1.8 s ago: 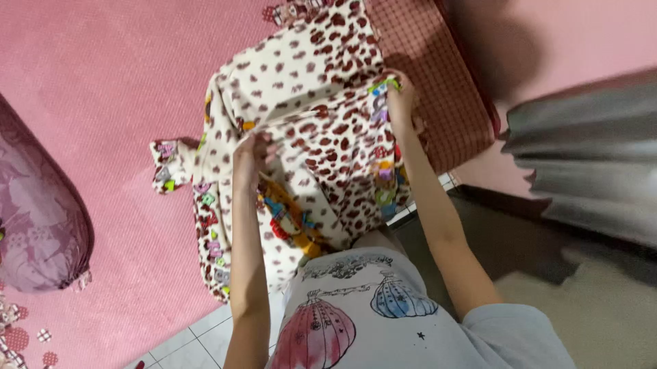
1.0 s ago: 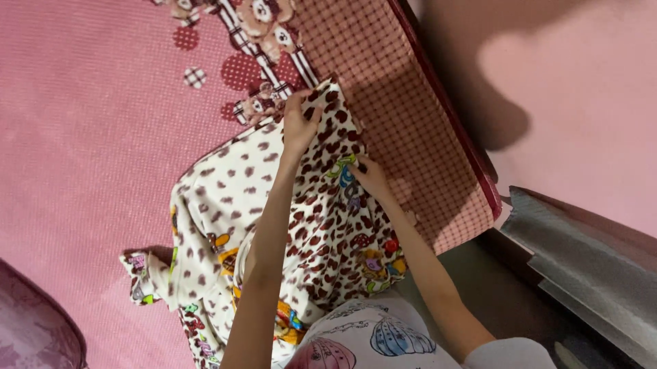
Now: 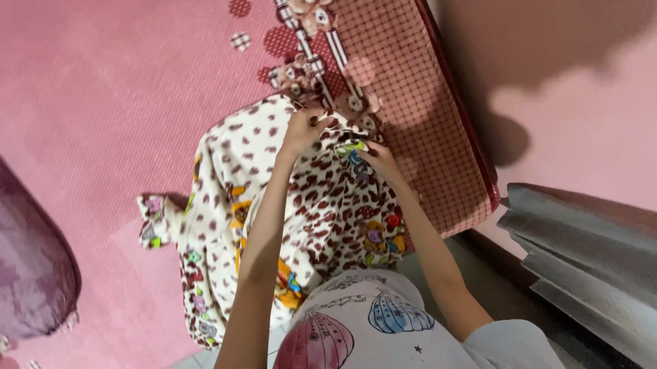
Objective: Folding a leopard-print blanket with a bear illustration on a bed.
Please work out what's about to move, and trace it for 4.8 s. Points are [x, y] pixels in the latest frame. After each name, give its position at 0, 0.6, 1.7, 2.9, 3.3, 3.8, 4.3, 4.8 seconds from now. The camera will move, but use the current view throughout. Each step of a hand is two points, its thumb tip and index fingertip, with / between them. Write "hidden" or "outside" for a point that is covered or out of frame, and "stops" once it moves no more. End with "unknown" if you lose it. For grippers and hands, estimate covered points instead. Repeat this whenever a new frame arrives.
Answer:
leopard-print bear blanket: [293, 205] [263, 249] [225, 309] [217, 318] [222, 315] [231, 292] [239, 273] [219, 287]
left hand: [332, 120]/[325, 112] [262, 196]/[256, 187] [226, 256]/[232, 248] [229, 288]/[226, 270] [236, 288]/[235, 269] [206, 267]/[205, 251] [171, 267]/[174, 254] [121, 284]/[133, 287]
right hand: [356, 150]/[355, 146] [306, 216]/[307, 206] [237, 280]/[239, 271] [234, 294]/[229, 274] [241, 284]/[223, 275] [259, 269]/[266, 258] [292, 272]/[304, 263] [265, 271]/[265, 272]

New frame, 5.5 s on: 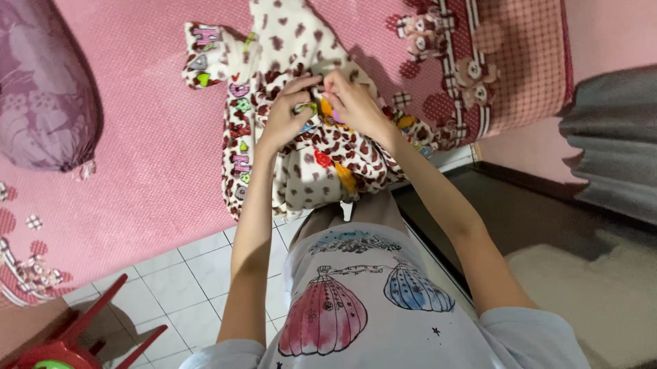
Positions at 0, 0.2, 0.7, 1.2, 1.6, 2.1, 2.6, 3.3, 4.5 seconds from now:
leopard-print bear blanket: [303, 118] [311, 116] [320, 125] [317, 128] [319, 129] [318, 125] [314, 117] [314, 119] [319, 125]
left hand: [307, 107]/[313, 108] [322, 101]/[328, 102] [302, 102]/[297, 107] [312, 108]/[309, 112] [303, 107]/[299, 111] [265, 92]/[264, 103] [264, 90]/[257, 90] [352, 95]/[350, 103] [315, 106]/[314, 110]
right hand: [329, 93]/[329, 87] [332, 99]/[334, 93] [367, 122]/[366, 115] [335, 125]/[334, 114] [337, 134]/[347, 128] [382, 141]/[400, 149] [381, 95]/[392, 96] [368, 104]/[378, 95] [429, 122]/[416, 119]

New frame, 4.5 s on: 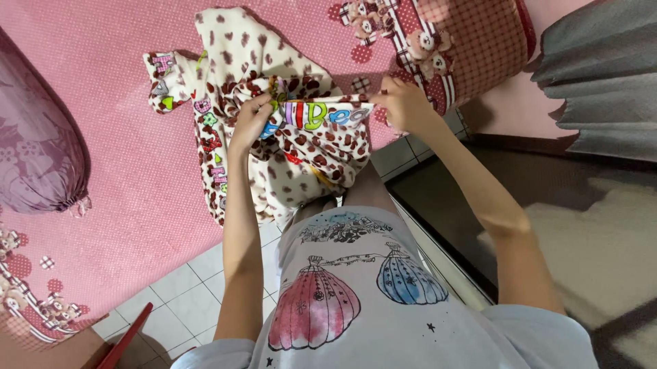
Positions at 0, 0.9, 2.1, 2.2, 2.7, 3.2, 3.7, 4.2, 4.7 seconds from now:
leopard-print bear blanket: [277, 123] [279, 113] [264, 126] [263, 122] [259, 128] [269, 176] [288, 261] [292, 338] outside
left hand: [270, 105]/[271, 110] [271, 89]/[277, 90] [203, 138]/[207, 138] [220, 136]/[205, 136] [266, 148]/[267, 146] [272, 209]/[283, 198] [274, 298]/[284, 285] [269, 362]/[279, 349] outside
right hand: [384, 99]/[371, 99] [372, 89]/[373, 89] [327, 122]/[329, 121] [321, 109]/[323, 109] [316, 138]/[306, 143] [340, 208]/[323, 206] [341, 275]/[325, 275] [335, 353]/[320, 348] outside

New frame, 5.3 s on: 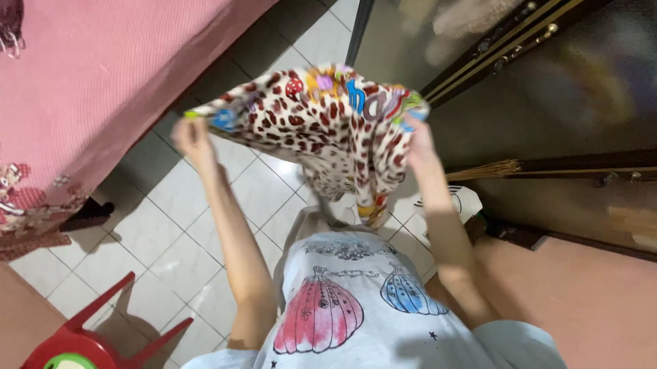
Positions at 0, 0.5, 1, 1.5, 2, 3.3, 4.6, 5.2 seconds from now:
leopard-print bear blanket: [323, 123] [327, 157] [332, 97] [336, 77] [335, 93] [337, 99] [272, 129] [251, 95]
left hand: [201, 117]/[194, 113] [180, 140]/[188, 142] [216, 91]/[222, 93] [312, 94]/[314, 90] [310, 97]/[313, 95] [322, 120]/[316, 99] [191, 128]/[189, 119] [157, 114]/[154, 107]
right hand: [403, 112]/[394, 110] [451, 129]/[440, 126] [437, 86]/[430, 85] [346, 93]/[348, 88] [329, 100]/[326, 95] [328, 106]/[320, 93] [354, 96]/[350, 87] [327, 40]/[317, 29]

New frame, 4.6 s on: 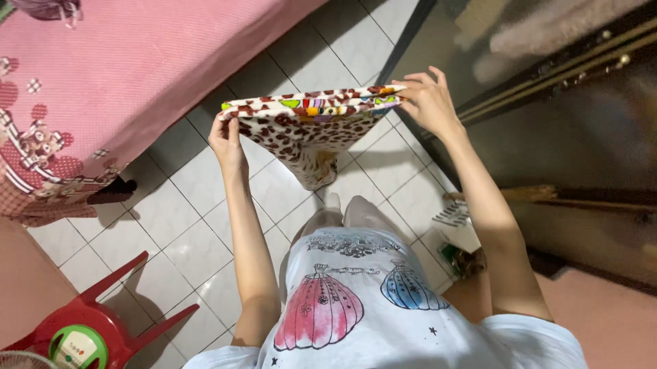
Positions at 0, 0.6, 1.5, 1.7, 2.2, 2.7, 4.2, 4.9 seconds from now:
leopard-print bear blanket: [313, 128] [300, 93] [296, 50] [297, 26] outside outside outside outside
left hand: [235, 118]/[235, 109] [206, 101]/[204, 94] [210, 61]/[209, 55] [203, 30]/[201, 24] outside outside outside outside
right hand: [398, 105]/[395, 96] [384, 48]/[376, 36] outside outside outside outside outside outside

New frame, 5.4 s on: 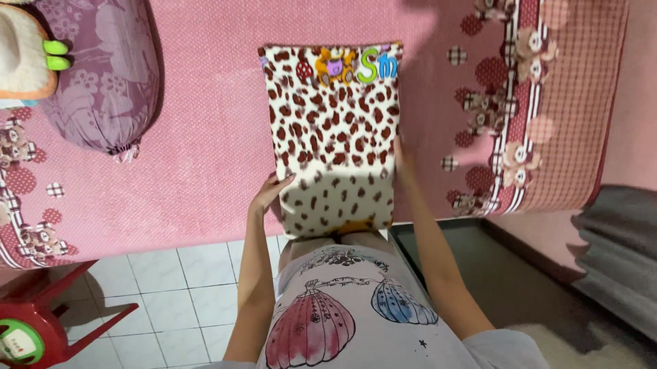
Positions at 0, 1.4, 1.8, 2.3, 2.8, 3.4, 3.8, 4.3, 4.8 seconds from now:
leopard-print bear blanket: [334, 141] [340, 181] [339, 191] [338, 203] [337, 208] [338, 202] [338, 207] [348, 227] [355, 317]
left hand: [295, 179]/[290, 173] [295, 220]/[297, 220] [294, 224]/[288, 223] [295, 238]/[294, 235] [290, 230]/[290, 228] [293, 237]/[290, 233] [298, 235]/[297, 230] [297, 258]/[295, 247] [293, 338]/[291, 325]
right hand: [395, 137]/[392, 153] [395, 214]/[398, 209] [398, 217]/[400, 211] [381, 231]/[384, 225] [393, 226]/[396, 221] [387, 229]/[392, 224] [387, 229]/[384, 223] [408, 257]/[406, 243] [430, 323]/[426, 313]

